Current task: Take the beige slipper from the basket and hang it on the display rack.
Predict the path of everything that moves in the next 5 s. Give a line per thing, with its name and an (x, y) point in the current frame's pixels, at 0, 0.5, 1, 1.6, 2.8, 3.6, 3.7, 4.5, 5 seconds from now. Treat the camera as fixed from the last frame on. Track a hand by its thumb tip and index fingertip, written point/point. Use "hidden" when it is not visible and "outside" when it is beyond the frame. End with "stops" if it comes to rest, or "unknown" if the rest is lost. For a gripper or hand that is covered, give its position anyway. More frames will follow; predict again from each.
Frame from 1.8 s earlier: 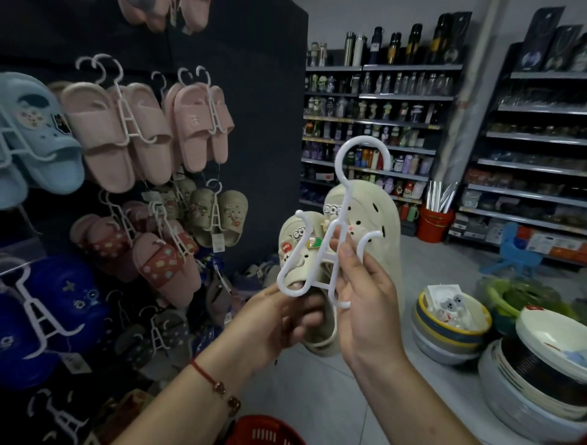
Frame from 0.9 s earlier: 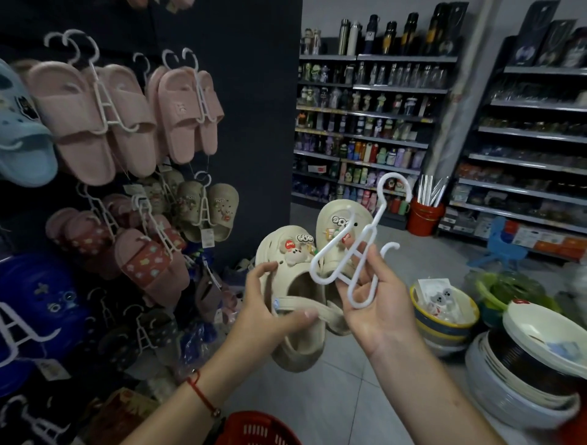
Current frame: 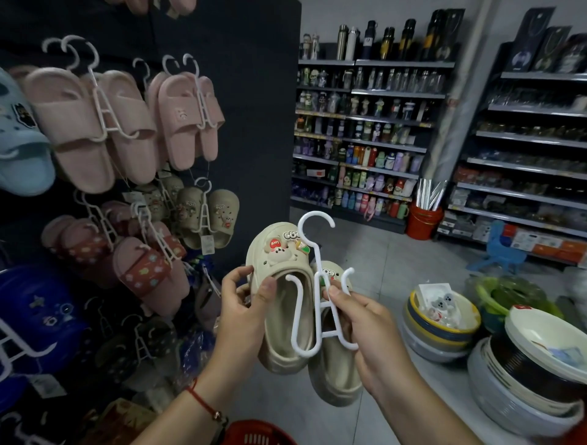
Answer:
beige clog with charms: (280, 295) (288, 301) (291, 280) (270, 279) (268, 302) (277, 281) (278, 278) (273, 299) (273, 299)
beige clog with charms: (334, 335) (339, 338) (330, 321) (335, 319) (354, 298) (332, 363) (326, 360) (349, 298) (353, 297)
white plastic shoe hanger: (321, 289) (332, 274) (340, 267) (311, 278) (310, 303) (318, 289) (318, 288) (315, 303) (311, 295)
left hand: (272, 278)/(255, 266) (285, 304)/(262, 275) (303, 324)/(302, 336) (285, 293)/(285, 292) (285, 315)/(286, 309) (290, 301)/(288, 288) (292, 301)/(290, 289) (284, 320)/(283, 308) (285, 317)/(285, 312)
right hand: (328, 290)/(320, 288) (336, 274)/(328, 278) (341, 266)/(333, 269) (354, 287)/(359, 271) (331, 295)/(325, 277) (348, 345)/(375, 322) (336, 353)/(342, 369) (357, 287)/(351, 291) (358, 296)/(362, 284)

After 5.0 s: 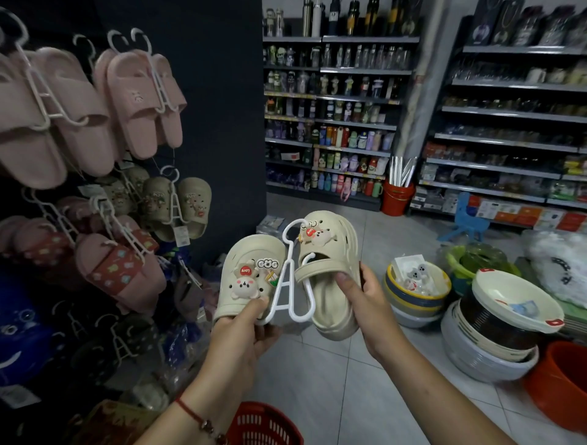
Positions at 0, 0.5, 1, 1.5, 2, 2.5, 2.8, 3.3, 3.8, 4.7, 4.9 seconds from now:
beige clog with charms: (249, 283) (248, 285) (250, 300) (253, 295) (230, 278) (236, 271) (256, 281) (276, 300) (361, 354) (314, 294) (288, 261)
beige clog with charms: (328, 273) (327, 279) (336, 286) (341, 270) (307, 298) (299, 299) (319, 314) (343, 301) (410, 319) (351, 262) (331, 222)
white plastic shoe hanger: (288, 275) (289, 280) (291, 300) (293, 295) (271, 273) (279, 274) (301, 287) (317, 287) (371, 296) (329, 257) (308, 231)
left hand: (263, 299)/(263, 294) (260, 303)/(257, 296) (262, 320)/(265, 315) (264, 314)/(263, 306) (247, 296)/(247, 281) (252, 292)/(252, 275) (268, 307)/(267, 285) (290, 324)/(287, 343) (382, 289)/(352, 263) (323, 236)/(314, 252) (307, 212)/(298, 225)
right hand: (333, 272)/(337, 260) (329, 297)/(334, 273) (336, 301)/(336, 279) (335, 308)/(343, 269) (318, 335)/(314, 291) (316, 291)/(336, 264) (301, 218)/(308, 226) (311, 237)/(312, 243) (356, 265)/(355, 268) (345, 231)/(337, 215) (312, 231)/(298, 219)

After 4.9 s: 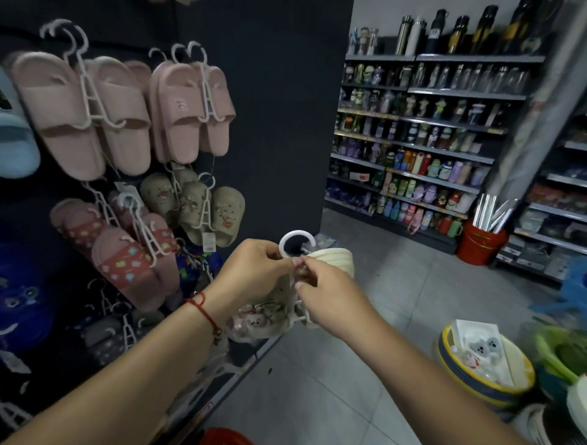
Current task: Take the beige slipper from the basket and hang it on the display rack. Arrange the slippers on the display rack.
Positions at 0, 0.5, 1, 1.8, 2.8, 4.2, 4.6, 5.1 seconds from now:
beige clog with charms: (260, 312) (274, 256) (284, 235) (221, 208) (208, 207) (255, 168) hidden hidden
beige clog with charms: (328, 275) (312, 240) (310, 220) (243, 197) (234, 193) (278, 153) hidden hidden
white plastic shoe hanger: (296, 280) (298, 228) (297, 211) (233, 191) (217, 193) (268, 155) hidden hidden
left hand: (300, 256)/(288, 269) (278, 227)/(261, 209) (290, 231)/(266, 226) (229, 209)/(202, 201) (212, 206)/(185, 194) outside unknown
right hand: (298, 282)/(289, 261) (292, 221)/(294, 229) (287, 206)/(290, 211) (225, 188)/(233, 198) (218, 198)/(212, 197) outside unknown

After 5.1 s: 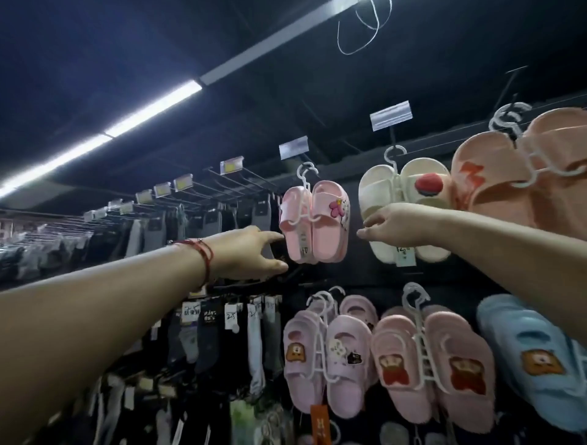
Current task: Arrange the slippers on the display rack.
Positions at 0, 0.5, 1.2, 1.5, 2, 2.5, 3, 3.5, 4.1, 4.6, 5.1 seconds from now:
pink cartoon slippers on hanger: (315, 222) (310, 223) (323, 225) (329, 227) (331, 229) (337, 230) (332, 228) (336, 229) (337, 228) (335, 228) (322, 232)
left hand: (289, 263)/(285, 232) (279, 237)/(280, 205) (295, 227)/(299, 195) (304, 227)/(306, 198) (307, 228)/(310, 201) (319, 224)/(318, 202) (310, 211)/(294, 210) (317, 217)/(322, 230) (316, 214)/(311, 220) (312, 216)/(299, 204) (310, 228)/(309, 203)
right hand: (355, 230)/(362, 228) (329, 222)/(325, 193) (327, 217)/(320, 186) (334, 216)/(323, 189) (341, 218)/(329, 196) (344, 220)/(337, 197) (326, 206)/(356, 210) (324, 211)/(345, 211) (325, 210)/(352, 212) (327, 216)/(350, 201) (311, 227)/(321, 230)

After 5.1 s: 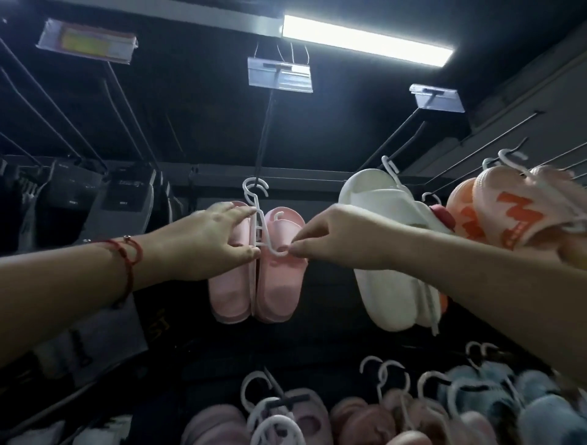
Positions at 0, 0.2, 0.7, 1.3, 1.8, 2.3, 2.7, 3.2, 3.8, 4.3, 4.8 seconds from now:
cream strawberry slippers on hanger: (396, 250) (396, 250) (395, 251) (383, 258) (362, 264) (357, 267) (360, 266) (358, 263) (372, 262) stops
left hand: (262, 250)/(257, 202) (337, 247)/(315, 193) (420, 233)/(406, 180) (356, 229)/(381, 195) (345, 241)/(364, 208) (352, 258)/(353, 218) (364, 235)/(317, 215) (362, 241)/(315, 223) (374, 281)/(354, 233) (386, 292)/(352, 237) (485, 258)/(441, 201)
right hand: (284, 246)/(294, 256) (365, 195)/(360, 207) (425, 204)/(414, 191) (402, 223)/(395, 208) (382, 240)/(373, 227) (372, 241)/(377, 212) (381, 227)/(406, 229) (374, 236)/(405, 229) (404, 262)/(390, 239) (434, 280)/(416, 259) (559, 206)/(525, 197)

